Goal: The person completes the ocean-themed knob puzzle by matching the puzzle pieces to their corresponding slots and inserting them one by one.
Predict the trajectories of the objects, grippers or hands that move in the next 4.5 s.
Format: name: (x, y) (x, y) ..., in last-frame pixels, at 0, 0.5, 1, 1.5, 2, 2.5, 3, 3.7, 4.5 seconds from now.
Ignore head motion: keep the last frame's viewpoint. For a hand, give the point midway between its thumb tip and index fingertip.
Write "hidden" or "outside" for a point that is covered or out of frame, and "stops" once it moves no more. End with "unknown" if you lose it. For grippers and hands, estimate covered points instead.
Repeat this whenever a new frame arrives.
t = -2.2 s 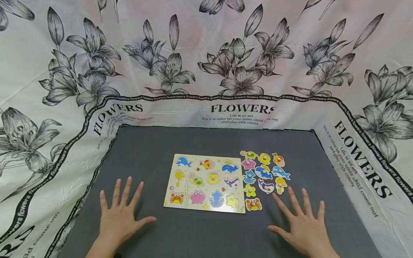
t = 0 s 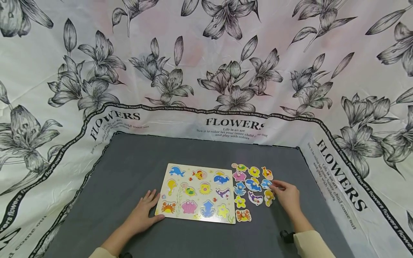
light blue shark puzzle piece: (267, 185) (267, 185) (266, 185) (267, 183) (261, 177) (246, 168) (228, 166) (205, 162) (180, 162)
right hand: (274, 183) (272, 182) (271, 183) (272, 180) (264, 175) (250, 168) (232, 165) (208, 160) (185, 161)

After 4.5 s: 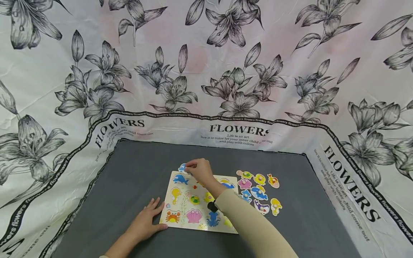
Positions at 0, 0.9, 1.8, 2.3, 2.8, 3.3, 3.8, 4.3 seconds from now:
light blue shark puzzle piece: (184, 168) (179, 178) stops
right hand: (189, 167) (183, 176) (183, 173) (190, 165) (206, 159) (221, 157) (242, 153) (260, 156)

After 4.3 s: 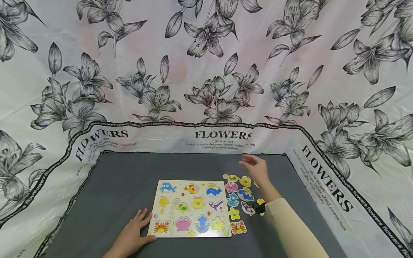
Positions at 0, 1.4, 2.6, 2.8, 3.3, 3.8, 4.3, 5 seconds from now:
orange and yellow fish puzzle piece: hidden (257, 181) (245, 172) (242, 171) (232, 169) (221, 167) (205, 168) (192, 177)
right hand: (244, 158) (260, 180) (249, 170) (246, 169) (236, 167) (223, 166) (208, 167) (196, 176)

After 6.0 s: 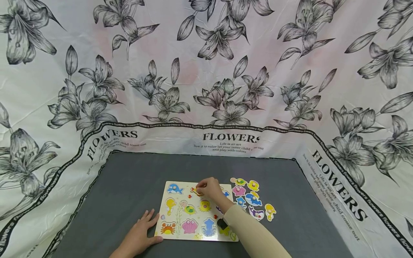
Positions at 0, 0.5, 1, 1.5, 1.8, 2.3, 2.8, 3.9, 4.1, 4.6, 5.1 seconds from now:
blue whale puzzle piece: (253, 199) (253, 199) (253, 199) (253, 199) (253, 199) (253, 199) (253, 199) (252, 198) (251, 198) (249, 193) (238, 188)
right hand: (200, 188) (199, 189) (203, 181) (214, 175) (223, 174) (239, 176) (251, 184) (256, 197) (256, 196) (254, 190) (243, 185)

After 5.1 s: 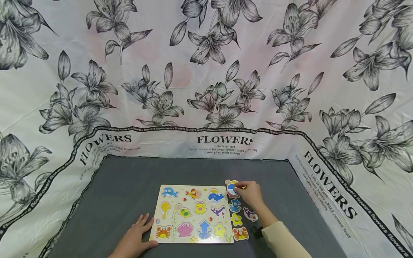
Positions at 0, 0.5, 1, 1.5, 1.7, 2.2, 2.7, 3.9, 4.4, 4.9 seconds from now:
blue whale puzzle piece: (233, 189) (222, 187) (215, 192) stops
right hand: (238, 186) (226, 184) (219, 189) (217, 192) (216, 193) (216, 194) (217, 194) (231, 182) (241, 181) (248, 184)

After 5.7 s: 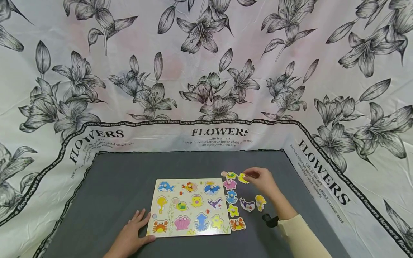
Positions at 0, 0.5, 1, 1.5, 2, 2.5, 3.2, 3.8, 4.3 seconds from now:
right hand: (246, 175) (250, 176) (254, 180) (257, 185) (258, 190) (259, 194) (261, 198) stops

